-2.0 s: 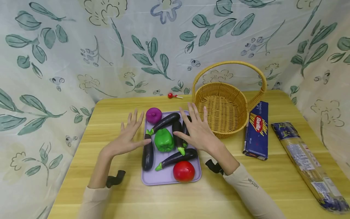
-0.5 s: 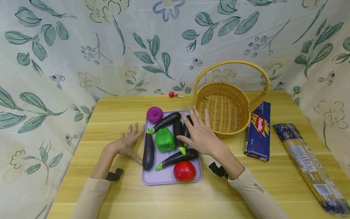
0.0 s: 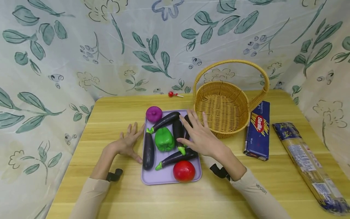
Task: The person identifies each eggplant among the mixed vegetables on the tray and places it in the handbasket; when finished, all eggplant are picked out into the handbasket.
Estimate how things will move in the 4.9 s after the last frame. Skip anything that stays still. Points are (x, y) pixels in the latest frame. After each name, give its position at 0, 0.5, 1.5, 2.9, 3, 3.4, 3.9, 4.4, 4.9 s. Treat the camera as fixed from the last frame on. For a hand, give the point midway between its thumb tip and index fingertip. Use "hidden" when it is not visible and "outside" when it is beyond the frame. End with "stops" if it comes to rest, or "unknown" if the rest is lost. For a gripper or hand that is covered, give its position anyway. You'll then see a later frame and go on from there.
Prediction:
dark purple eggplant: (149, 150) (149, 150) (149, 150) (148, 156) (147, 156) (147, 155) (148, 147) (171, 124) (200, 108)
right hand: (181, 128) (170, 137) (147, 163) (152, 164) (152, 164) (151, 164) (147, 160) (167, 132) (195, 112)

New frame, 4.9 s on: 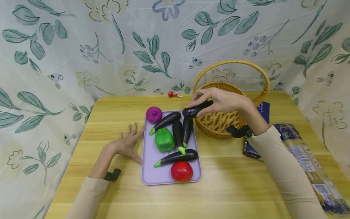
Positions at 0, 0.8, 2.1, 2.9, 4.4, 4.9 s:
dark purple eggplant: (200, 108) (220, 98) (218, 97) (218, 101) stops
right hand: (195, 113) (214, 98) (211, 94) (210, 97) (210, 93) (208, 103)

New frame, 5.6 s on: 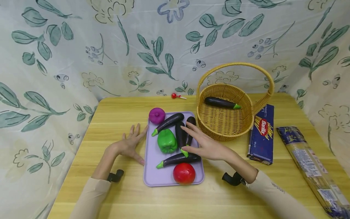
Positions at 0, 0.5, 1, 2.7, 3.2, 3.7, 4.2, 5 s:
dark purple eggplant: (181, 137) (181, 137) (181, 137) (182, 136) (183, 135) (192, 127) (218, 108) (223, 103)
right hand: (184, 137) (181, 140) (180, 141) (189, 140) (191, 139) (203, 130) (230, 111) (235, 101)

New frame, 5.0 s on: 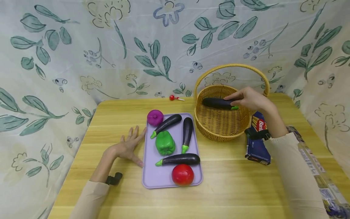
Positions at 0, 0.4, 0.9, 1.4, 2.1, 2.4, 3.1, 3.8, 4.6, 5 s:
dark purple eggplant: (220, 104) (217, 105) (217, 107) (216, 109) (215, 112) stops
right hand: (231, 101) (227, 103) (225, 104) (226, 108) (226, 111) (225, 110) (217, 107) (192, 150) (190, 160) (190, 161)

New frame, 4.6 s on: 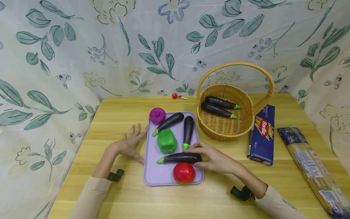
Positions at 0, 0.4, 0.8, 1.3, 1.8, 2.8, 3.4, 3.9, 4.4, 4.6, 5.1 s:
dark purple eggplant: (179, 158) (179, 158) (179, 158) (179, 157) (180, 157) (204, 125) (218, 101) (226, 104) (222, 109) (221, 112) (221, 115)
right hand: (192, 159) (192, 159) (192, 159) (191, 159) (192, 158) (219, 128) (233, 102) (237, 103) (231, 108) (230, 110) (231, 113)

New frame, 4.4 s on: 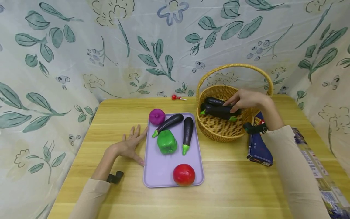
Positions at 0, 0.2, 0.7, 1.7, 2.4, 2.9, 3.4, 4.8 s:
dark purple eggplant: (221, 110) (220, 113) (219, 116) (219, 118) (219, 118) (222, 126) stops
right hand: (230, 109) (229, 111) (230, 114) (231, 117) (231, 116) (227, 113) (212, 112) (187, 134)

